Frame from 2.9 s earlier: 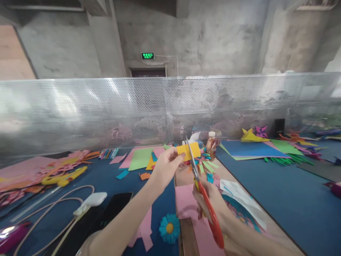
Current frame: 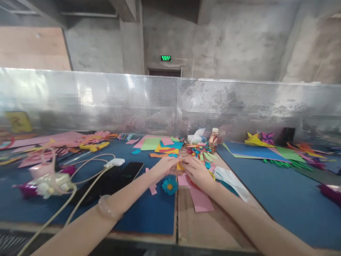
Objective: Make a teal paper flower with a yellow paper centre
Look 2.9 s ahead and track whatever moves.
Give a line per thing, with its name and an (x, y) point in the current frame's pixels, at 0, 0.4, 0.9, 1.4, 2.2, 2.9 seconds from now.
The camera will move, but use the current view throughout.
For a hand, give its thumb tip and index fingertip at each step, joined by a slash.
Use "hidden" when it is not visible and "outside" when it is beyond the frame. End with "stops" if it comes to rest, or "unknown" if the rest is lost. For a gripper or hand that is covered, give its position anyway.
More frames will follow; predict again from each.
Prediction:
folded yellow paper piece: (180, 164) (176, 157) (177, 157) (180, 160) (177, 159) (171, 154)
left hand: (184, 157)/(187, 163) (181, 161)/(182, 163) (181, 161)/(183, 160) (179, 168)/(184, 157) (181, 160)/(181, 158) (175, 153)/(175, 153)
right hand: (186, 167)/(180, 165) (181, 164)/(177, 161) (179, 160)/(179, 163) (178, 162)/(178, 165) (181, 158)/(180, 160) (176, 152)/(175, 156)

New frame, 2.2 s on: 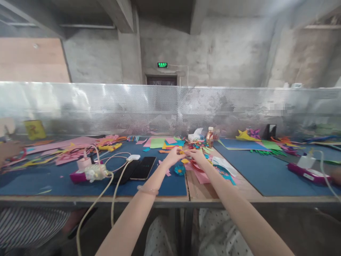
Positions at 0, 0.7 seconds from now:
left hand: (185, 152)/(185, 151) (180, 147)/(180, 147)

